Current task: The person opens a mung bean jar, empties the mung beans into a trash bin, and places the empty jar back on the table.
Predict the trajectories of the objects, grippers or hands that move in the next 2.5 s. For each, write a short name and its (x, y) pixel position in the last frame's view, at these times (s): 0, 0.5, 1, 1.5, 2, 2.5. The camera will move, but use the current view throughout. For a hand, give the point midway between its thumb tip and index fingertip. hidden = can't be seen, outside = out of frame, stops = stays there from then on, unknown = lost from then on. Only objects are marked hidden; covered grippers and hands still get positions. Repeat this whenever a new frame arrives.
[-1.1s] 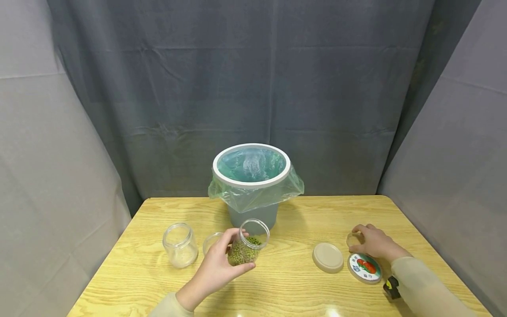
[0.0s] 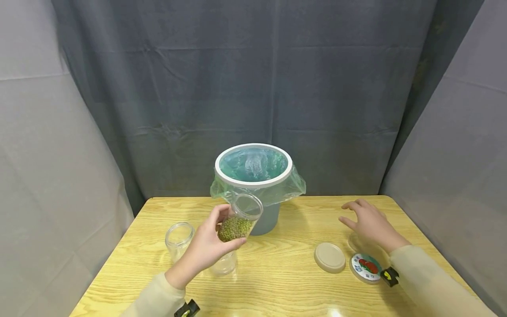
clear mung bean jar: (239, 218) (233, 207) (228, 199) (227, 194) (224, 187) (223, 180)
left hand: (248, 222) (240, 213) (234, 205) (233, 199) (232, 193) (230, 185)
right hand: (345, 212) (333, 202) (321, 196) (311, 189) (305, 177) (296, 170)

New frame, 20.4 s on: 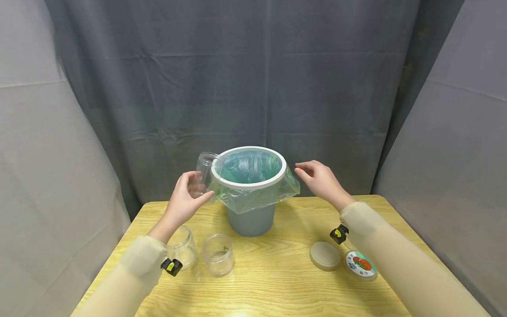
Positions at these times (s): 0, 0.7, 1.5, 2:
clear mung bean jar: (204, 175) (218, 200) (246, 230) (253, 248)
left hand: (215, 182) (228, 205) (256, 235) (262, 252)
right hand: (302, 168) (309, 185) (316, 209) (315, 218)

